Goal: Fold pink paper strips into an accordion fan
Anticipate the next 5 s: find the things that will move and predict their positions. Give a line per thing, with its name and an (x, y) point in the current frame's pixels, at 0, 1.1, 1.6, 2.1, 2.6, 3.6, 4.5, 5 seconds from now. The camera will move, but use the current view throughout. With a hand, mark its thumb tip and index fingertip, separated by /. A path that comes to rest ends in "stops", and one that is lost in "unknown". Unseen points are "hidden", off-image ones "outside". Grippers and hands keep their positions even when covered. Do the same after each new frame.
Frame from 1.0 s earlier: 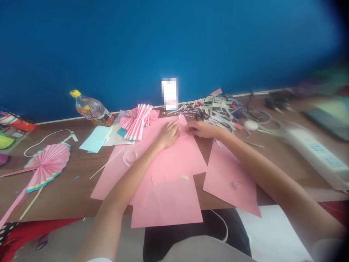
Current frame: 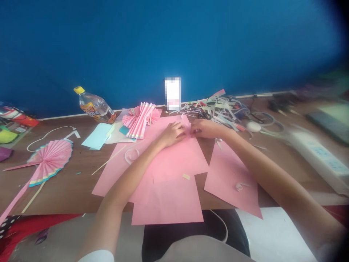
pink pleated paper strip: (185, 131) (186, 139) (186, 138) (189, 139) (191, 140) (190, 136) (183, 140) (183, 143)
left hand: (187, 137)/(187, 134) (184, 131)/(177, 136) (183, 130)/(176, 135) (184, 130)/(179, 138) (186, 138)/(178, 140) (184, 139)/(175, 136) (185, 133)/(178, 136) (186, 131)/(182, 135)
right hand: (192, 136)/(193, 136) (196, 125)/(195, 129) (197, 126)/(195, 126) (201, 123)/(195, 125) (203, 121)/(196, 123) (201, 119)/(200, 116) (194, 124)/(192, 125) (188, 131)/(187, 132)

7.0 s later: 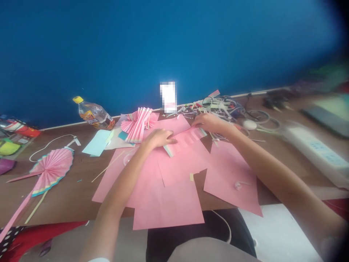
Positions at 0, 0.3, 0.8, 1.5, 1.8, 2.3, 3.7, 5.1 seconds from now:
left hand: (177, 141)/(168, 140) (168, 142)/(165, 140) (171, 136)/(171, 134) (164, 136)/(169, 139) (163, 137)/(168, 139) (161, 139)/(167, 138) (181, 135)/(187, 133) (189, 145)/(184, 131)
right hand: (197, 125)/(192, 128) (197, 124)/(191, 127) (195, 126)/(191, 128) (196, 127)/(193, 131) (197, 128)/(193, 131) (197, 128)/(193, 133) (195, 132)/(192, 132) (193, 137)/(186, 132)

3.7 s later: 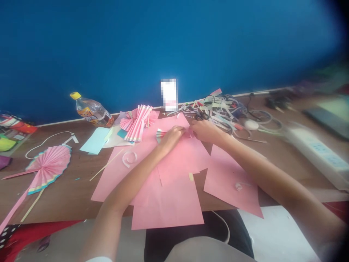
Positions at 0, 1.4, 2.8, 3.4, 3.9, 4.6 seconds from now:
left hand: (181, 134)/(188, 133) (189, 144)/(185, 131) (190, 146)/(181, 131) (170, 137)/(175, 135) (170, 135)/(175, 133) (180, 134)/(181, 134)
right hand: (196, 131)/(193, 131) (194, 137)/(187, 131) (198, 133)/(189, 134) (191, 128)/(189, 129) (194, 128)/(188, 129) (190, 134)/(187, 135)

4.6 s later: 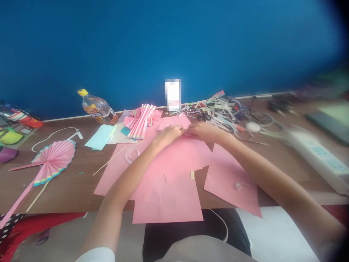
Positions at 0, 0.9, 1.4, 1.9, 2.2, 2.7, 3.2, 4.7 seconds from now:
left hand: (182, 133)/(183, 133) (175, 132)/(172, 133) (177, 133)/(170, 135) (174, 132)/(170, 135) (177, 134)/(178, 136) (181, 133)/(174, 136) (181, 133)/(172, 137) (181, 139)/(177, 139)
right hand: (192, 133)/(188, 135) (196, 131)/(197, 134) (194, 134)/(196, 136) (194, 134)/(198, 138) (193, 136)/(199, 139) (192, 135)/(202, 137) (193, 136)/(202, 137) (193, 137)/(195, 139)

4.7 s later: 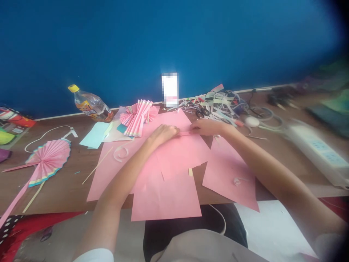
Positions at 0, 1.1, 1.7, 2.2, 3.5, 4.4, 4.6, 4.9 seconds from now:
left hand: (179, 136)/(175, 135) (175, 129)/(168, 135) (171, 131)/(166, 135) (171, 131)/(169, 130) (180, 136)/(176, 136) (182, 131)/(177, 134) (182, 133)/(174, 137) (183, 134)/(177, 134)
right hand: (192, 133)/(193, 135) (196, 132)/(204, 132) (196, 133)/(205, 131) (196, 133)/(204, 131) (188, 136)/(191, 135) (190, 129)/(199, 130) (190, 131)/(199, 132) (188, 132)/(191, 132)

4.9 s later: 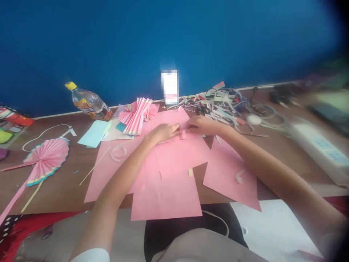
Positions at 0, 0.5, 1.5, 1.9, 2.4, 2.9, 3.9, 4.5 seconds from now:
pink pleated paper strip: (182, 135) (181, 136) (183, 130) (183, 130) (182, 130) (182, 127) stops
left hand: (183, 133)/(176, 133) (184, 136)/(177, 135) (182, 133)/(177, 131) (184, 133)/(178, 133) (180, 135)/(173, 132) (176, 133)/(170, 130) (160, 135)/(177, 124) (175, 129)/(176, 121)
right hand: (187, 131)/(191, 131) (187, 133)/(190, 132) (189, 128)/(194, 128) (186, 131)/(190, 130) (189, 129)/(193, 129) (193, 124)/(193, 127) (200, 124)/(194, 128) (196, 123)/(194, 128)

